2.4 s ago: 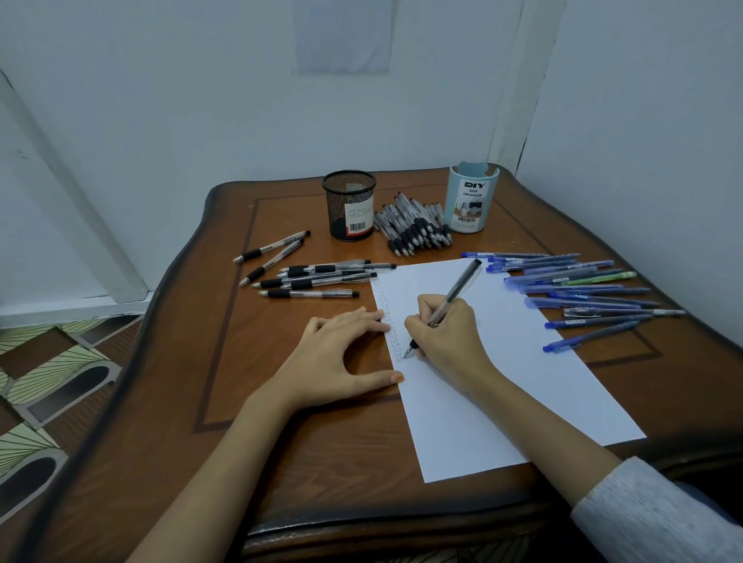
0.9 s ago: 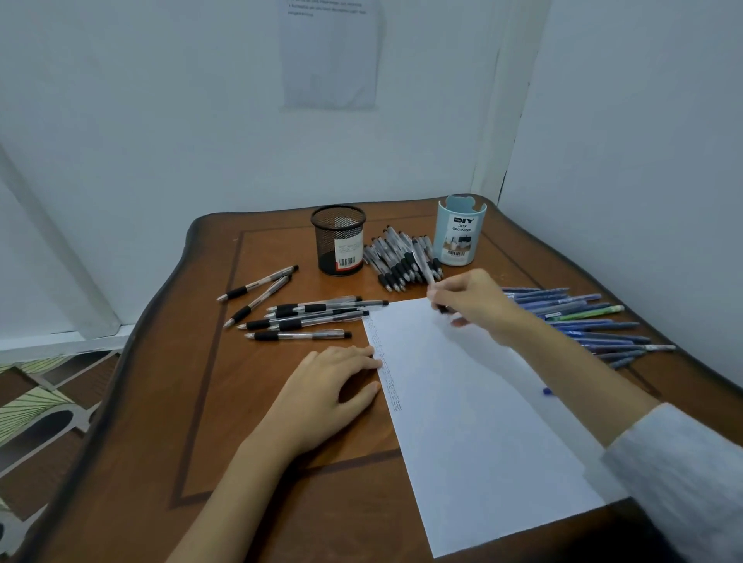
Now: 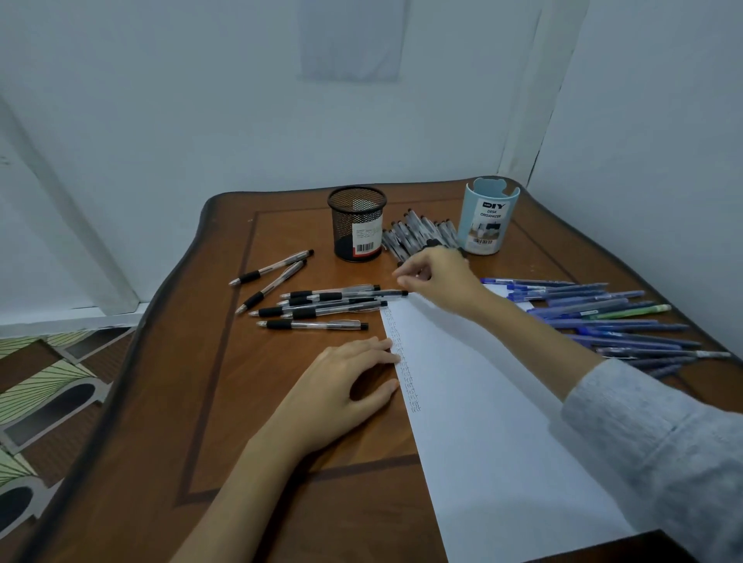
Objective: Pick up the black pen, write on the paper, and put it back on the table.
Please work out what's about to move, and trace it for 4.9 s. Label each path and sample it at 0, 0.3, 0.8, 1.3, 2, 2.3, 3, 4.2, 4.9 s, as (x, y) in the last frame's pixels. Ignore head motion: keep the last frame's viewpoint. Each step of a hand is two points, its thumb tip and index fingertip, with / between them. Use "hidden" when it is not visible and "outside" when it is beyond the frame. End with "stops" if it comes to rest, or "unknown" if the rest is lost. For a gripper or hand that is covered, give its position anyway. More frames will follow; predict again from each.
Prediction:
black grip retractable pen: (360, 295) (368, 293) (485, 283) (519, 347) (492, 349) (476, 361) (464, 365) (471, 361) (475, 367)
left hand: (397, 384)/(407, 353) (396, 383)/(406, 352) (394, 383)/(404, 356) (395, 382)/(404, 358) (410, 392)/(403, 360) stops
right hand: (400, 274)/(393, 267) (399, 291)/(399, 284) (494, 218)/(483, 225) (505, 255)/(483, 274) (449, 303)/(450, 350) (414, 338)/(446, 376) (422, 366)/(443, 387) (428, 363)/(449, 381) (453, 309)/(428, 309)

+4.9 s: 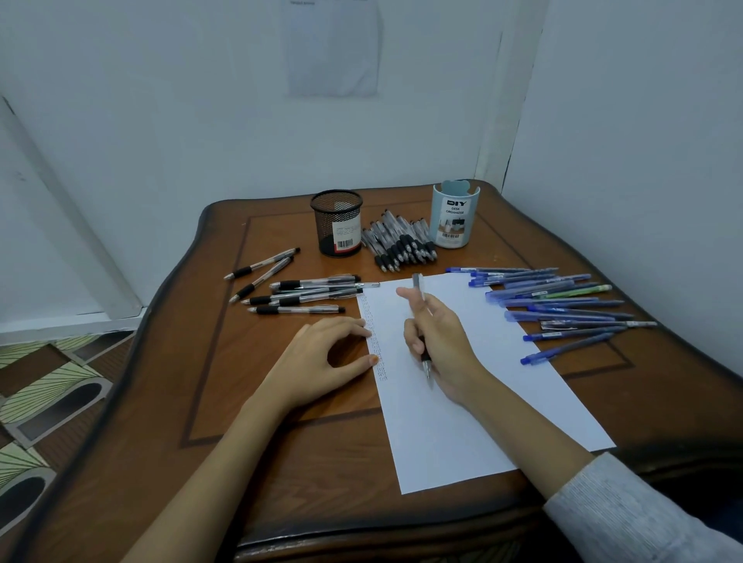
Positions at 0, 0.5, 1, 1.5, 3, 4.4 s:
black grip retractable pen: (423, 330) (412, 294) (417, 230) hidden hidden hidden
black grip retractable pen: (315, 284) (315, 284) (315, 284) (315, 284) (450, 278) (424, 332)
left hand: (377, 357)/(375, 335) (377, 350)/(379, 329) (365, 345)/(373, 323) (367, 344)/(375, 321) (366, 347)/(374, 324) (374, 353)/(372, 325)
right hand: (410, 287)/(392, 290) (411, 298)/(395, 290) (415, 229)/(421, 227) (360, 262)/(356, 258) (438, 210)/(421, 228) (390, 342)/(403, 357)

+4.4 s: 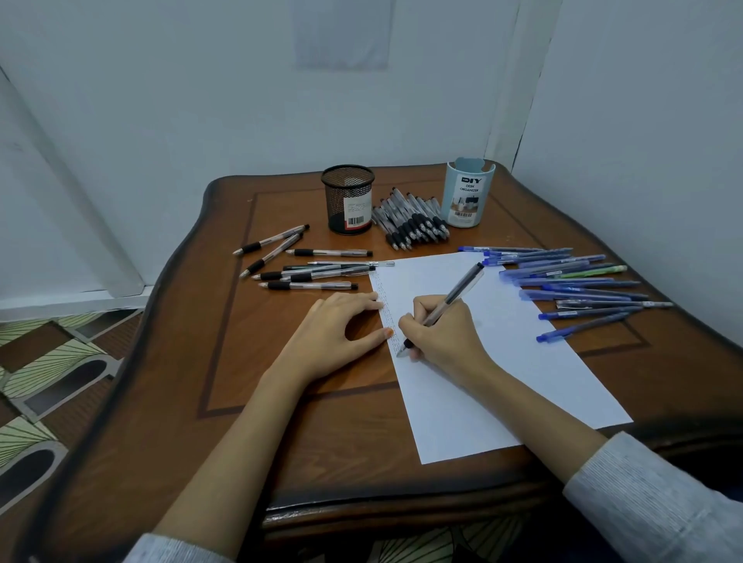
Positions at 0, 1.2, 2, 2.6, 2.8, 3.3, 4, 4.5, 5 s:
black grip retractable pen: (441, 308) (445, 307) (443, 313) (424, 307) (420, 267) (431, 197) hidden hidden hidden
black grip retractable pen: (329, 252) (329, 252) (329, 252) (329, 252) (329, 252) (329, 252) (329, 248) (366, 197) (452, 237)
left hand: (390, 329)/(386, 301) (391, 330)/(387, 301) (363, 310)/(386, 302) (367, 313)/(386, 303) stops
right hand: (405, 318)/(419, 332) (410, 317)/(421, 332) (435, 270)/(409, 277) (423, 287)/(395, 284) (417, 279)/(406, 269) (435, 200)/(437, 196) (361, 250)/(358, 241) (395, 179)/(391, 180) (447, 178)/(421, 174)

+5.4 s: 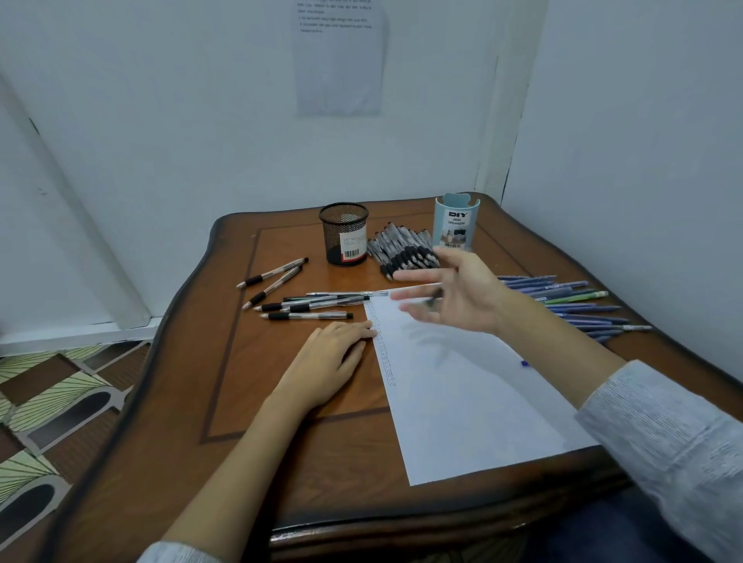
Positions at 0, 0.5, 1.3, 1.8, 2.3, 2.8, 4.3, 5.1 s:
black grip retractable pen: (439, 290) (445, 323) (428, 341) (431, 340) (434, 341) (434, 338) (418, 345) (422, 235)
right hand: (428, 255)/(400, 284) (401, 312)/(409, 336) (402, 351)/(416, 365) (403, 350)/(417, 364) (404, 351)/(416, 364) (404, 349)/(416, 366) (413, 324)/(386, 328) (424, 229)/(425, 227)

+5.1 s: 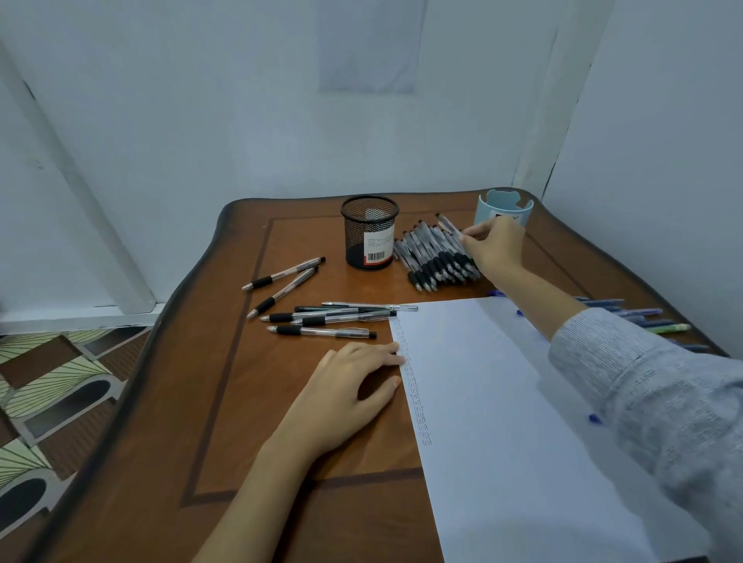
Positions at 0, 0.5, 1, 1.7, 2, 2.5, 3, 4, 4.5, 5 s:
black grip retractable pen: (460, 239) (445, 245) (431, 302) stops
clear gel pen: (369, 306) (369, 306) (405, 287) (487, 343) (503, 373) (480, 393) (479, 392) (473, 384) outside outside
left hand: (397, 379)/(411, 354) (397, 377)/(409, 354) (396, 376)/(409, 354) (396, 378)/(408, 357) (417, 399)/(410, 356) (418, 402)/(409, 357) (418, 401)/(409, 355) (373, 368)/(364, 377) outside outside
right hand: (464, 233)/(464, 230) (411, 272)/(401, 270) (425, 271)/(422, 274) (486, 300)/(437, 334) (435, 341)/(456, 387) (434, 396)/(452, 426) (432, 393)/(450, 421) (467, 345)/(438, 358) (20, 554)/(33, 556) outside

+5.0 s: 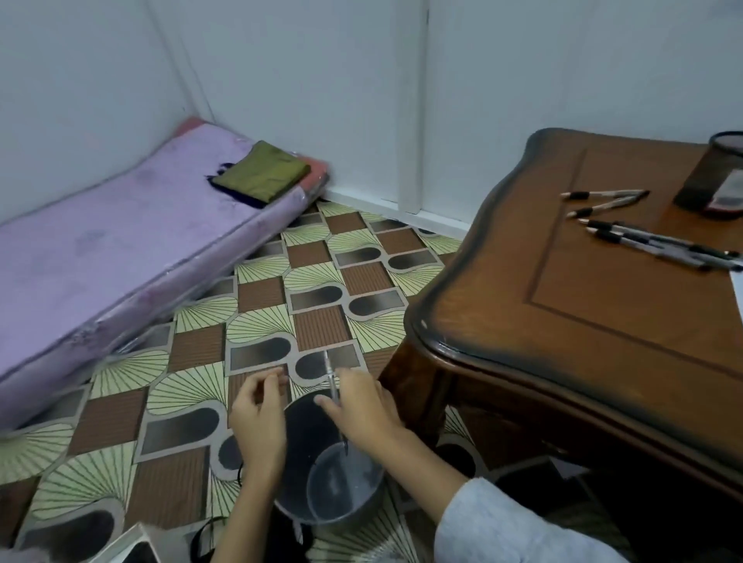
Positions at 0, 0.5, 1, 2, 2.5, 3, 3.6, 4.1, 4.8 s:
clear gel pen: (336, 398) (323, 489) hidden hidden hidden hidden hidden hidden hidden
black grip retractable pen: (671, 247) (671, 247) (671, 247) (651, 254) (699, 253) outside outside outside outside
left hand: (273, 374)/(286, 369) (274, 359)/(288, 355) (397, 250)/(414, 242) outside outside outside outside stops
right hand: (316, 389)/(330, 381) (314, 367)/(317, 349) (461, 248)/(448, 241) (739, 265)/(732, 259) outside outside outside outside outside

